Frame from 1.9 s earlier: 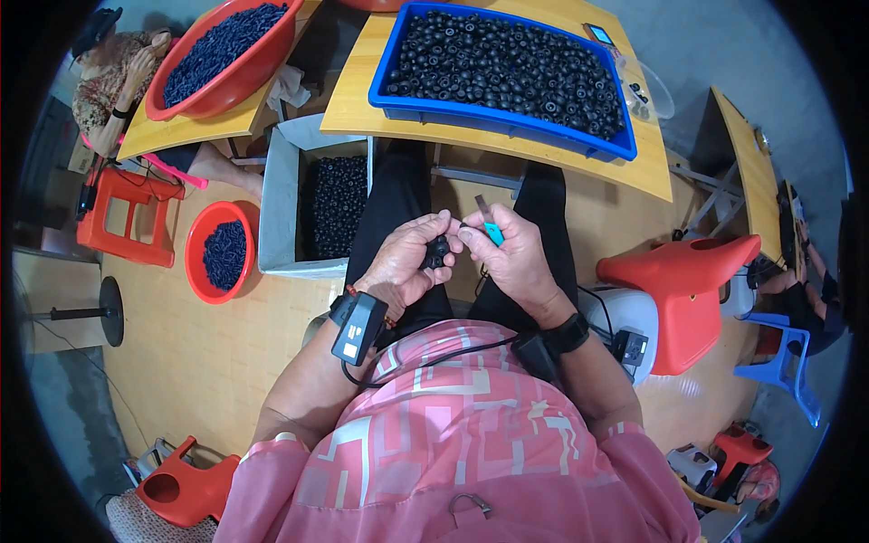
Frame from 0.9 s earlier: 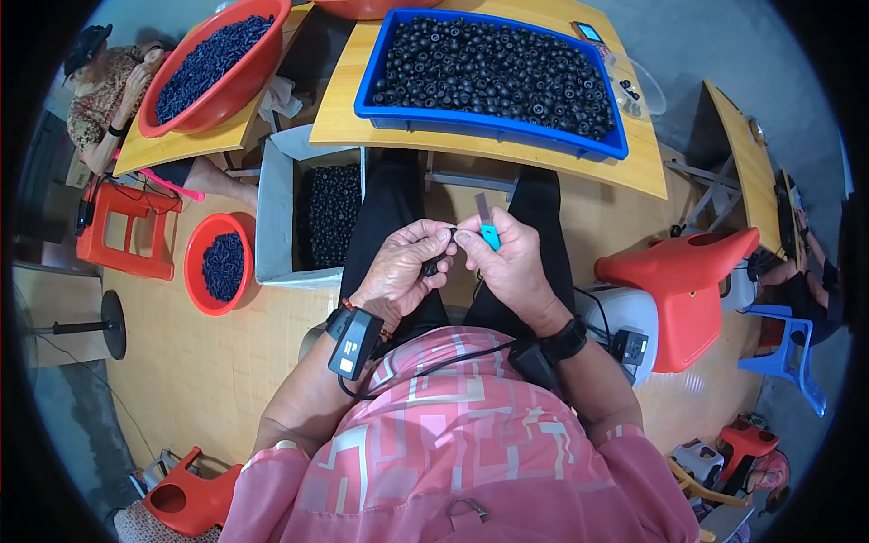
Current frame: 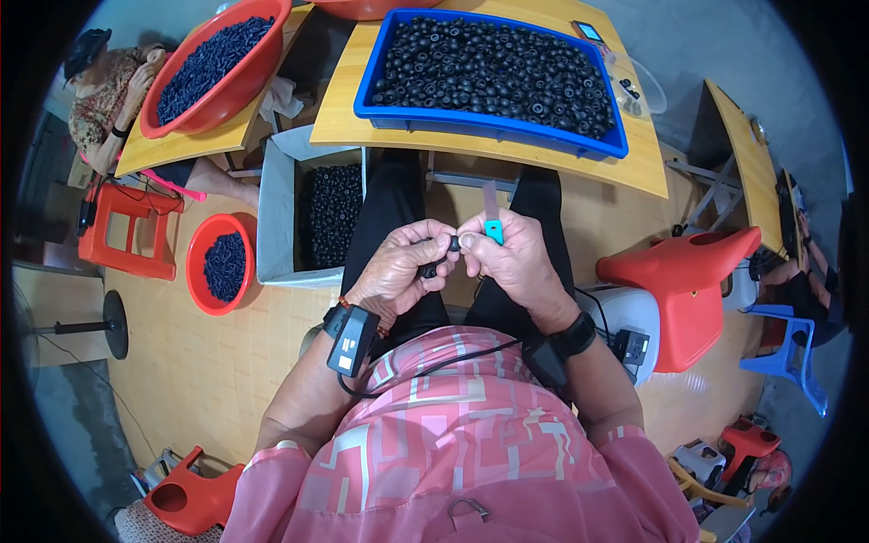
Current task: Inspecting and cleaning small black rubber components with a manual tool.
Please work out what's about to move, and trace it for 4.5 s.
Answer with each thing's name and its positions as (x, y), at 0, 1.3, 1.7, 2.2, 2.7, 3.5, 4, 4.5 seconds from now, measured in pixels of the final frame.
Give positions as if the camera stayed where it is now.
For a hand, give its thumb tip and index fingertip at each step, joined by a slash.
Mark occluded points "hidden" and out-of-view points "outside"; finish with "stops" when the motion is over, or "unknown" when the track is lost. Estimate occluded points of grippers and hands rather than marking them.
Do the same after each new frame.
teal-handled blade tool: (493, 223) (470, 238) (468, 243) (465, 242) (490, 240) (498, 244) (496, 241) (476, 237)

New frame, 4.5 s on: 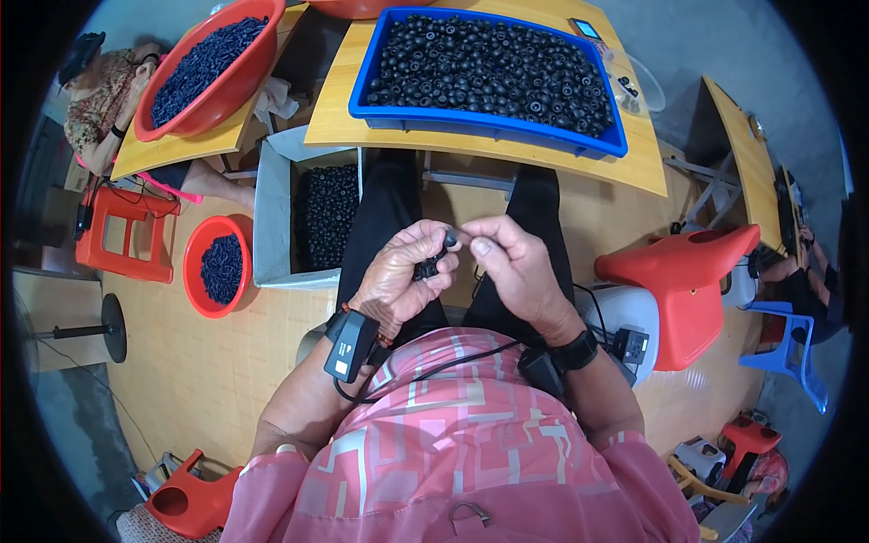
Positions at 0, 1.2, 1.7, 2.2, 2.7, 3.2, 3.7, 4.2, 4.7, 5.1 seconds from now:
teal-handled blade tool: (474, 238) (488, 217) (490, 240) (490, 236) (496, 232) (488, 243) (457, 267) (480, 241) (489, 243) (494, 232)
handful of black rubber caps: (426, 266) (422, 262) (432, 272) (431, 272) (378, 234) (386, 227) (434, 247) (445, 268) (437, 270) (434, 273)
small black rubber cap: (449, 239) (446, 233) (458, 248) (457, 248) (380, 200) hidden hidden hidden hidden hidden
left hand: (435, 234)/(446, 230) (431, 227)/(435, 228) (447, 237)/(445, 240) (445, 236)/(446, 241) (370, 199)/(383, 200) (361, 200)/(387, 190) (415, 222)/(446, 220) (453, 230)/(460, 239) (454, 234)/(457, 242) (452, 237)/(456, 238)
right hand: (474, 246)/(471, 232) (487, 231)/(483, 217) (467, 247)/(469, 243) (470, 242)/(467, 249) (472, 237)/(474, 244) (462, 246)/(466, 239) (447, 276)/(449, 256) (465, 247)/(470, 241) (462, 255)/(468, 238) (469, 242)/(469, 236)

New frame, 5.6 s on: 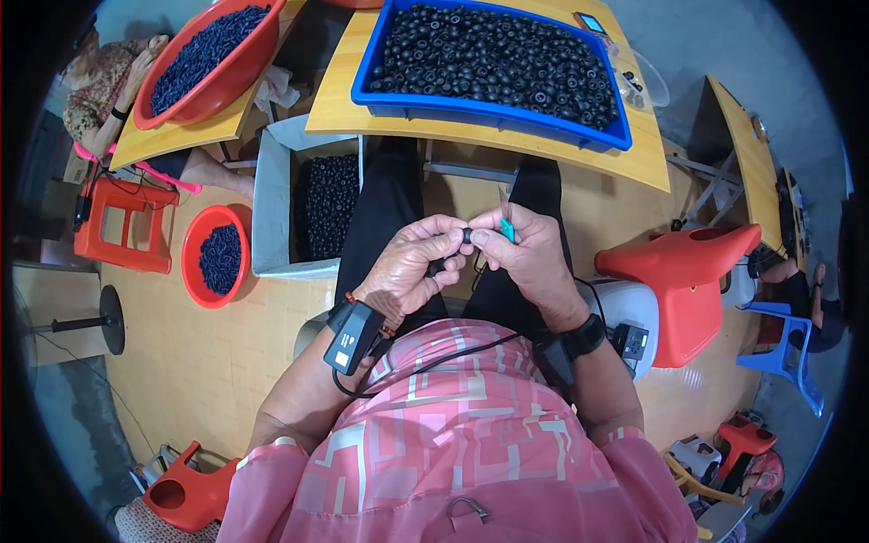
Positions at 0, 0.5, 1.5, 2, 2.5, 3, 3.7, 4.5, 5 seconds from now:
teal-handled blade tool: (506, 223) (507, 219) (467, 233) (485, 217) (468, 235) (502, 225) (502, 222) (492, 243) (470, 255)
handful of black rubber caps: (436, 265) (433, 262) (427, 252) (430, 257) (428, 254) (430, 259) (434, 266) (348, 217) (421, 231)
small black rubber cap: (467, 235) (462, 231) (453, 222) (456, 226) (453, 222) (455, 227) (463, 237) hidden hidden
left hand: (456, 230)/(464, 229) (450, 227)/(460, 225) (437, 224)/(446, 218) (442, 222)/(453, 218) (437, 223)/(448, 215) (442, 222)/(450, 220) (448, 231)/(450, 231) (335, 188)/(342, 184) (400, 201)/(433, 193)
right hand: (480, 231)/(475, 229) (493, 222)/(481, 220) (468, 243)/(468, 220) (486, 226)/(479, 211) (469, 245)/(469, 224) (478, 231)/(478, 216) (477, 230)/(468, 233) (470, 246)/(477, 242) (448, 260)/(450, 239)

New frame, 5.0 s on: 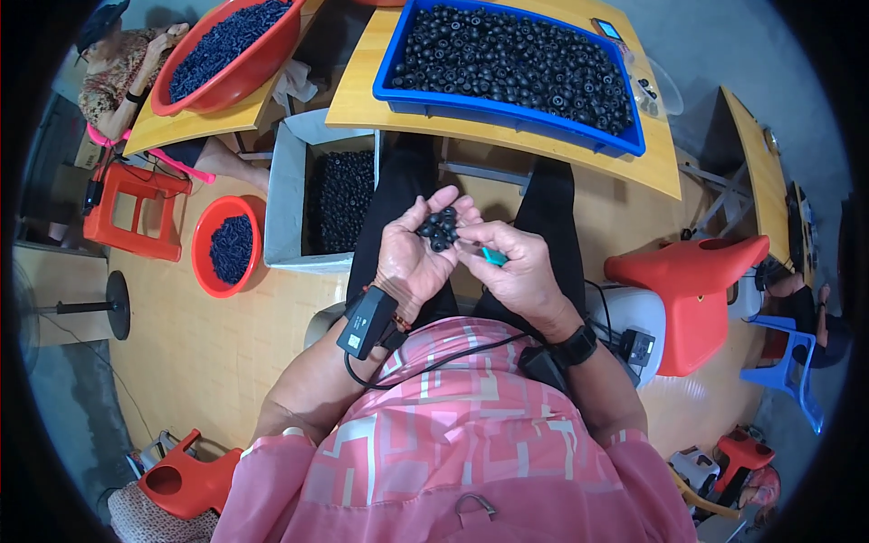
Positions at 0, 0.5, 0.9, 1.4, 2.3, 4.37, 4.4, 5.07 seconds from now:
teal-handled blade tool: (485, 252) (488, 250) (518, 224) (518, 231) (521, 221) (502, 239) (501, 241) (507, 233)
handful of black rubber caps: (437, 228) (448, 237) (460, 252) (458, 253) (450, 251) (450, 247) stops
left hand: (417, 197)/(451, 190) (435, 206)/(462, 209) (465, 217)/(482, 218) (467, 227)/(478, 221) (461, 228)/(471, 222) (461, 224)/(463, 218) stops
right hand: (463, 257)/(466, 236) (461, 258)/(468, 246) (491, 230)/(488, 218) (488, 236)/(489, 224) (501, 226)/(496, 224) (481, 241)/(488, 225) (482, 242)/(489, 226) (481, 236)/(483, 218)

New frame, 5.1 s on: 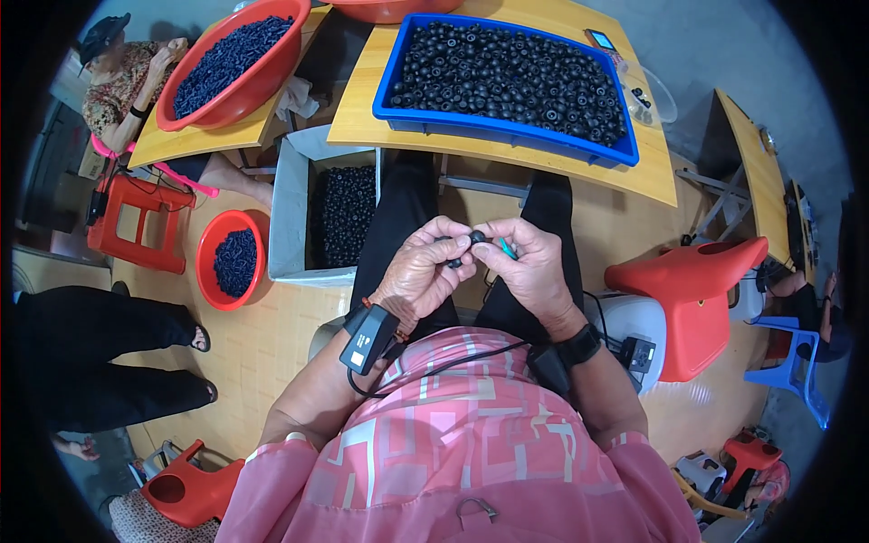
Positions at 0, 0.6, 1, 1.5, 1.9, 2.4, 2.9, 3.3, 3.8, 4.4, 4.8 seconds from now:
teal-handled blade tool: (504, 246) (509, 244) (517, 232) (482, 246) (478, 243) (510, 218) (501, 243) (504, 235) (507, 236) (506, 242) (483, 254)
handful of black rubber caps: (451, 258) (453, 261) (449, 263) (444, 258) (443, 259) (444, 256) (449, 260) (449, 261) (403, 232) (396, 219) (452, 259)
small black rubber cap: (477, 238) (476, 242) (472, 244) (466, 234) (465, 232) (464, 236) (472, 242) (473, 243) (411, 202) hidden hidden
left hand: (459, 235)/(461, 229) (463, 240)/(467, 235) (460, 240)/(465, 234) (449, 236)/(458, 224) (449, 236)/(458, 225) (449, 233)/(458, 223) (457, 235)/(462, 232) (460, 238)/(464, 235) (400, 203)/(408, 197) (371, 197)/(396, 183) (439, 225)/(475, 222)
right hand: (479, 249)/(480, 232) (485, 246)/(484, 236) (496, 240)/(492, 234) (482, 254)/(482, 236) (483, 253)/(482, 233) (509, 230)/(503, 221) (479, 249)/(485, 241) (486, 241)/(487, 243) (487, 240)/(490, 243) (483, 245)/(486, 237) (472, 258)/(474, 240)

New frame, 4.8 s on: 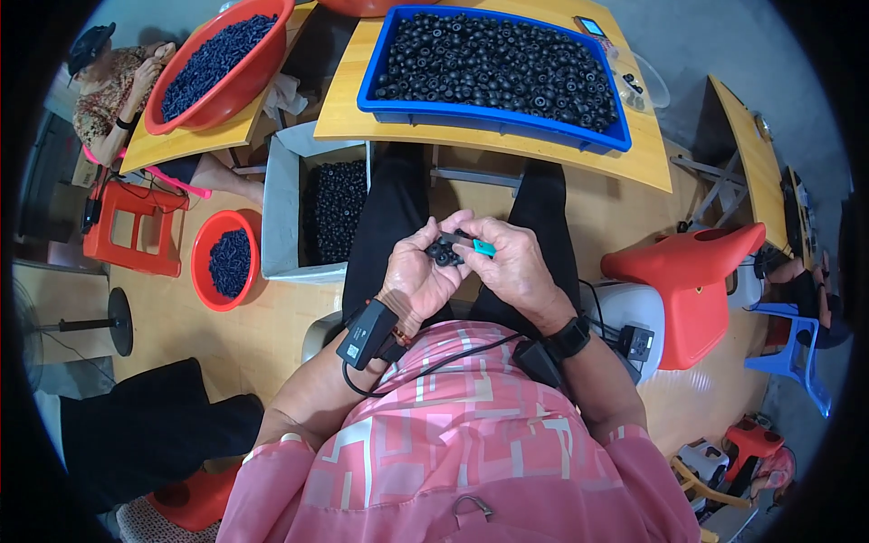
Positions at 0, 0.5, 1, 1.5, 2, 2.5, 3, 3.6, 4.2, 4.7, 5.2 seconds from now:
teal-handled blade tool: (474, 244) (481, 238) (502, 230) (498, 225) (509, 220) (473, 237) (473, 236) (487, 233) (492, 246) (499, 238) (498, 241)
left hand: (428, 217)/(465, 213) (450, 231)/(461, 227) (451, 227)/(462, 223) (454, 231)/(457, 230) (449, 228)/(458, 225) (440, 227)/(450, 218) (442, 227)/(451, 219) (444, 224)/(453, 218) (452, 229)/(453, 226) (450, 229)/(458, 224) (453, 233)/(451, 229)
right hand: (463, 249)/(465, 231) (464, 243)/(478, 230) (480, 231)/(480, 220) (476, 231)/(476, 234) (492, 224)/(489, 217) (473, 244)/(472, 231) (474, 244)/(470, 230) (471, 243)/(474, 222) (470, 250)/(478, 237) stops

